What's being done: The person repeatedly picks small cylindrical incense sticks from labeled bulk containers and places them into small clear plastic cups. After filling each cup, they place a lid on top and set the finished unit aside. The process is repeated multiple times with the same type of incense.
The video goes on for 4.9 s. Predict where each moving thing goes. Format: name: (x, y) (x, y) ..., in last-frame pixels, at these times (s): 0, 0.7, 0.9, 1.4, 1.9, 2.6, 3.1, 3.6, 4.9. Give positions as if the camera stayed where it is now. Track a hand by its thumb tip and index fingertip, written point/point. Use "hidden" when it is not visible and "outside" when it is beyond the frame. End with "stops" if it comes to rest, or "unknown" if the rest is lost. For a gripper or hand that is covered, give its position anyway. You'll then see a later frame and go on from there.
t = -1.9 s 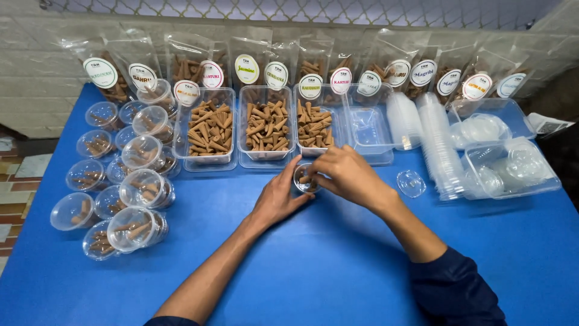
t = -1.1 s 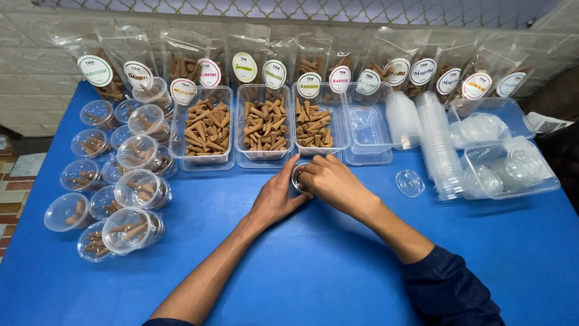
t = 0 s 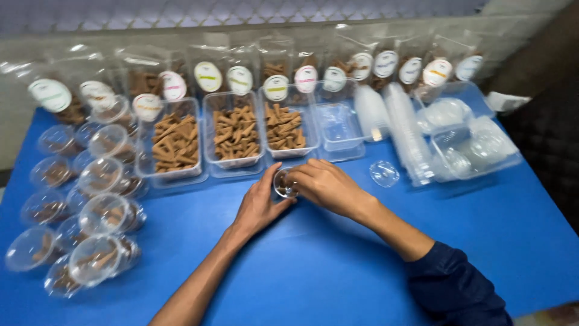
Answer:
small clear plastic cup with incense cones: (286, 183) (358, 167) (359, 166) (360, 167) (358, 168) (282, 181) (271, 185) stops
round clear plastic lid: hidden hidden hidden hidden (448, 73) (296, 155) (280, 169) (277, 163) (275, 169)
left hand: (292, 204)/(282, 163) (360, 185)/(351, 148) (361, 186)/(351, 147) (362, 188)/(350, 148) (358, 188)/(348, 149) (287, 200)/(275, 161) (268, 201)/(250, 160) (273, 149)/(276, 145) (273, 154)/(278, 154)
right hand: (296, 187)/(291, 182) (422, 123)/(422, 118) (440, 111)/(445, 99) (434, 115)/(444, 94) (455, 74)/(454, 62) (310, 143)/(290, 140) (288, 148)/(275, 153) (278, 147)/(274, 150) (275, 152)/(269, 149)

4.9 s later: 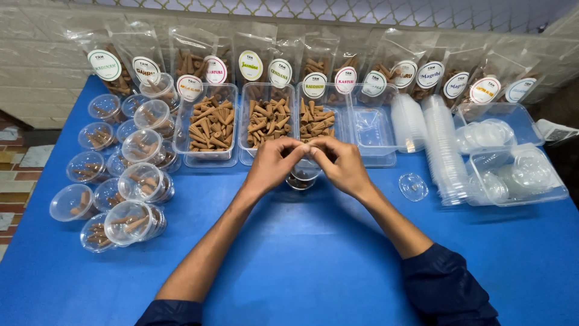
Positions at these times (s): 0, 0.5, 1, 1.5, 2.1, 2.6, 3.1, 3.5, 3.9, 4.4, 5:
round clear plastic lid: (307, 164) (310, 165) (309, 165) (310, 166) (314, 161) (319, 170) (321, 157) (321, 172) (322, 159) (337, 129) (307, 173)
left hand: (308, 149)/(312, 150) (308, 143)/(312, 149) (304, 143)/(311, 155) (310, 146)/(306, 162) (309, 144)/(302, 167) (317, 152)/(304, 173) (313, 151)/(302, 170) (319, 155)/(310, 176) (311, 148)/(303, 168) (309, 191)/(297, 165) (309, 196)/(297, 161)
right hand: (310, 147)/(303, 144) (316, 142)/(311, 152) (315, 143)/(307, 157) (315, 144)/(310, 155) (322, 139)/(314, 152) (316, 146)/(314, 162) (326, 135)/(317, 146) (319, 144)/(315, 160) (317, 146)/(311, 149) (352, 131)/(333, 114) (327, 170)/(319, 167)

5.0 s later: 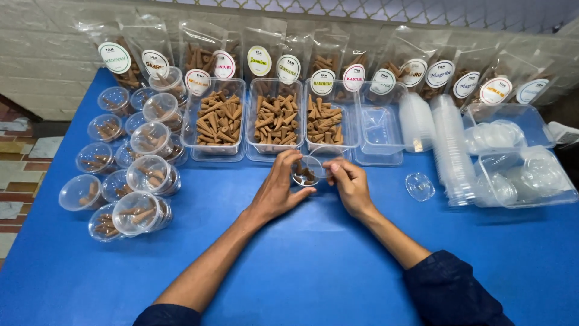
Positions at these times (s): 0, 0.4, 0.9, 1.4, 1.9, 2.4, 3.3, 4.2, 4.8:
round clear plastic lid: (313, 168) (319, 165) (311, 166) (322, 158) (316, 163) (314, 164) (310, 168) stops
left hand: (314, 190)/(304, 155) (314, 186)/(302, 154) (301, 169)/(304, 163) (317, 193)/(301, 150) (315, 195)/(301, 148) (314, 195)/(304, 151) (312, 194)/(304, 162) (312, 189)/(296, 170) (313, 185)/(296, 165)
right hand: (333, 165)/(324, 162) (333, 166)/(331, 162) (324, 165)/(324, 158) (335, 158)/(333, 154) (329, 161)/(325, 155) (326, 163)/(321, 157) (318, 170)/(314, 167) (315, 180)/(311, 173) (316, 181)/(312, 170)

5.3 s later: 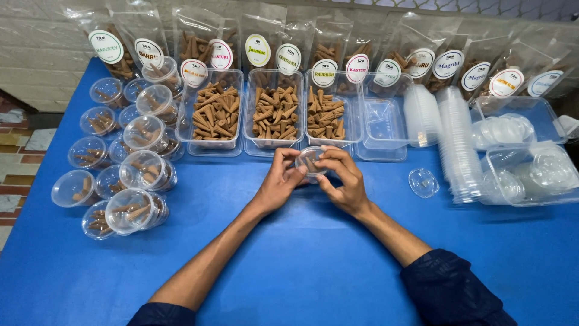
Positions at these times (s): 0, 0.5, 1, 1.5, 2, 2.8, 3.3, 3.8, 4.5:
small clear plastic cup with incense cones: (312, 167) (312, 169) (312, 171) (309, 172) (309, 172) (306, 175) (305, 173) (310, 175) (311, 180)
round clear plastic lid: (312, 162) (312, 164) (312, 166) (309, 166) (309, 167) (306, 171) (305, 171) (310, 173) (311, 178)
left hand: (307, 170)/(299, 154) (300, 165)/(301, 151) (301, 163)/(304, 150) (300, 165)/(304, 149) (297, 163)/(306, 146) (299, 168)/(309, 152) (296, 162)/(304, 149) (305, 168)/(310, 151) (303, 165)/(310, 156)
right hand: (317, 173)/(317, 163) (318, 175)/(315, 159) (318, 174)/(317, 168) (316, 175)/(316, 159) (316, 177)/(316, 161) (315, 182)/(314, 165) (308, 187)/(312, 171) (321, 165)/(313, 151) (318, 166)/(309, 155)

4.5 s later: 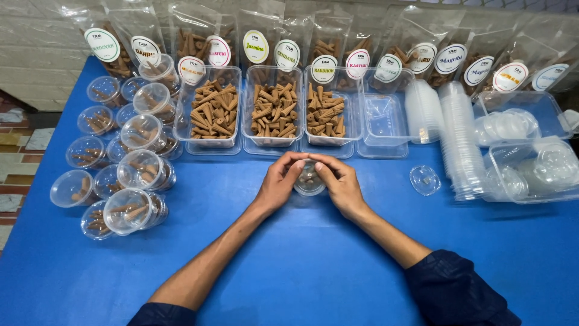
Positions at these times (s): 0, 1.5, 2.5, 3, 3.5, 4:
small clear plastic cup with incense cones: (309, 177) (130, 105) (119, 81) stops
round clear plastic lid: (309, 176) (129, 100) (118, 76) stops
left hand: (301, 162)/(309, 154) (104, 131)/(83, 108) (112, 99)/(97, 90) (242, 208)/(244, 182) outside outside
right hand: (316, 164)/(308, 153) (121, 136)/(104, 105) (118, 95)/(112, 83) (181, 143)/(176, 125) (285, 187)/(290, 188) (334, 207)/(330, 206)

